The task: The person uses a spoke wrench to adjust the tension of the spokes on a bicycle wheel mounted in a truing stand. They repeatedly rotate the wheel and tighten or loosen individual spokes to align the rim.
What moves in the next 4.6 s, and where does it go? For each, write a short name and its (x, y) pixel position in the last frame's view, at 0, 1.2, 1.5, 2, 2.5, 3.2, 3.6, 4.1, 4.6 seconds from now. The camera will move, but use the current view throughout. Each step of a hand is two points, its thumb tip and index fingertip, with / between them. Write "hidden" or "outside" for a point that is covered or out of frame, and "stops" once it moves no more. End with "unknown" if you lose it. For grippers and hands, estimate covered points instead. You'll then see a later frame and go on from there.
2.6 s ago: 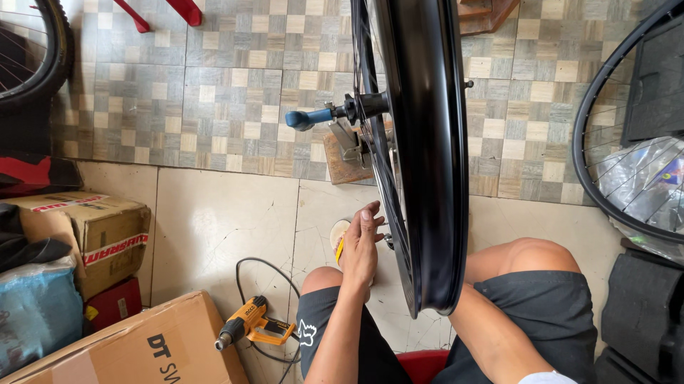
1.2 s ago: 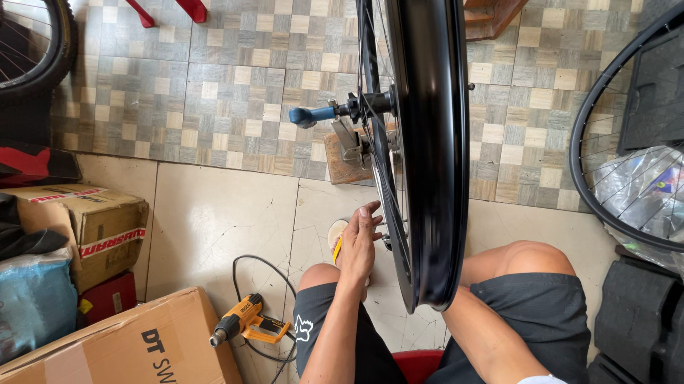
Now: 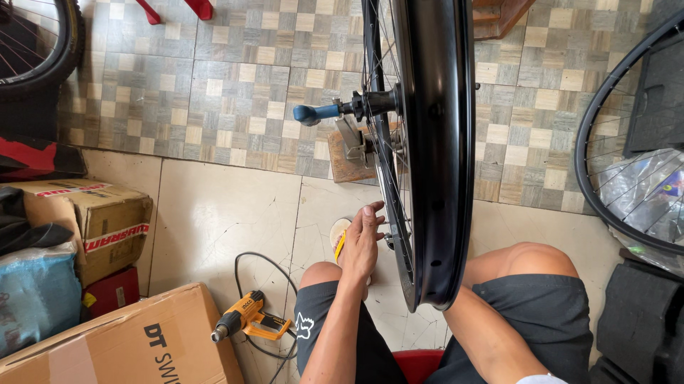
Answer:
black spoked bicycle wheel: (424, 126) (424, 126) (424, 126) (418, 115) (418, 117) (416, 124) (418, 113) stops
left hand: (366, 209)/(381, 204) (369, 211)/(384, 207) (370, 211)/(384, 207) (377, 196)/(388, 188) (388, 189)/(400, 197) (365, 209)/(378, 211) (371, 206)/(381, 211) (378, 208)/(387, 212) (381, 210)/(388, 213)
right hand: (396, 259)/(397, 248) (393, 259)/(395, 248) (394, 256)/(395, 245) (442, 218)/(445, 203) (455, 226)/(460, 214) (451, 229)/(453, 218) (449, 229)/(451, 216) (448, 229)/(448, 218) (447, 230)/(447, 220)

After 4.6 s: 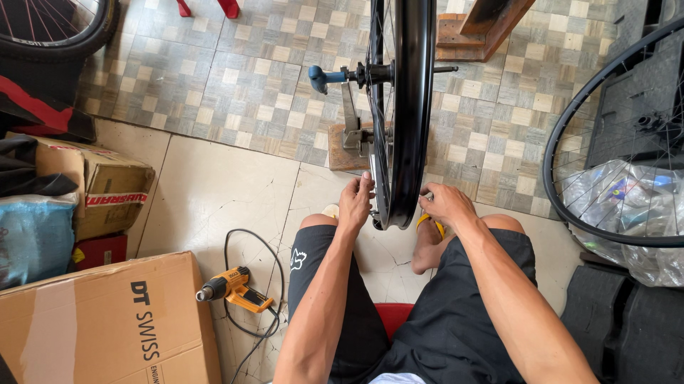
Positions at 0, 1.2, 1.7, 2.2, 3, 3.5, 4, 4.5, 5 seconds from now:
black spoked bicycle wheel: (406, 92) (404, 95) (405, 93) (367, 92) (353, 87) (352, 89) (354, 89) (369, 94) (392, 99)
small metal spoke wrench: (427, 196) (427, 198) (429, 192) (397, 182) (392, 189) (389, 195) (390, 198) (391, 196) hidden
left hand: (367, 174)/(373, 184) (388, 100)/(393, 114) (385, 165)/(384, 180) (362, 181)/(363, 178) (381, 185)/(376, 181) (381, 192)/(368, 198) (384, 193)/(373, 198) (384, 196)/(382, 191) (381, 182)/(372, 188)
right hand: (422, 200)/(423, 195) (422, 203)/(423, 196) (422, 197)/(427, 186) (400, 189)/(401, 183) (392, 194)/(396, 193) (390, 199)/(385, 194) (380, 205)/(388, 174) (387, 206)/(384, 187) (387, 202)/(386, 202)

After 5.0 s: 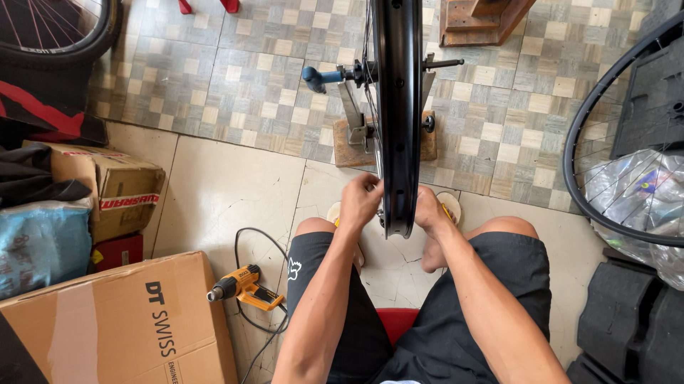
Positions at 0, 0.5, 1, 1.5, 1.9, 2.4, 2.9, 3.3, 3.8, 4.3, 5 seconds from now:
black spoked bicycle wheel: (395, 91) (407, 91) (412, 91) (414, 92) (381, 91) (358, 83) (363, 84) (366, 85) (365, 82) (372, 85) (411, 91)
small metal spoke wrench: hidden hidden hidden hidden (407, 186) (389, 197) (392, 196) (393, 197) (393, 198) hidden hidden
left hand: (386, 180)/(378, 185) (386, 177)/(387, 177) (384, 175)/(381, 173) (381, 173)/(381, 166) (383, 180)/(382, 172) (383, 178)/(379, 178) (386, 182)/(387, 179) (387, 185)/(390, 182) (389, 195)/(388, 193) (394, 192)/(382, 191) (390, 165)/(384, 160)
right hand: (394, 200)/(392, 200) (426, 167)/(423, 165) (425, 174)/(422, 165) (422, 193)/(423, 193) (405, 192)/(406, 188) (388, 200)/(398, 199) (385, 202)/(393, 196) (390, 204)/(395, 199) (390, 206)/(393, 199) (398, 199)/(394, 196) (421, 179)/(423, 177)

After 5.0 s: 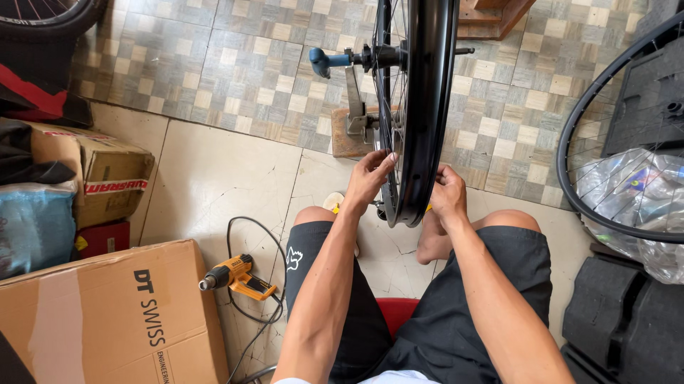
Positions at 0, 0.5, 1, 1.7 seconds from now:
black spoked bicycle wheel: (417, 81) (413, 80) (408, 80) (363, 64)
small metal spoke wrench: hidden hidden (430, 171) (409, 174)
right hand: (423, 172)/(424, 170) (425, 174)/(425, 173) (425, 175)/(426, 174) (410, 179)/(413, 179)

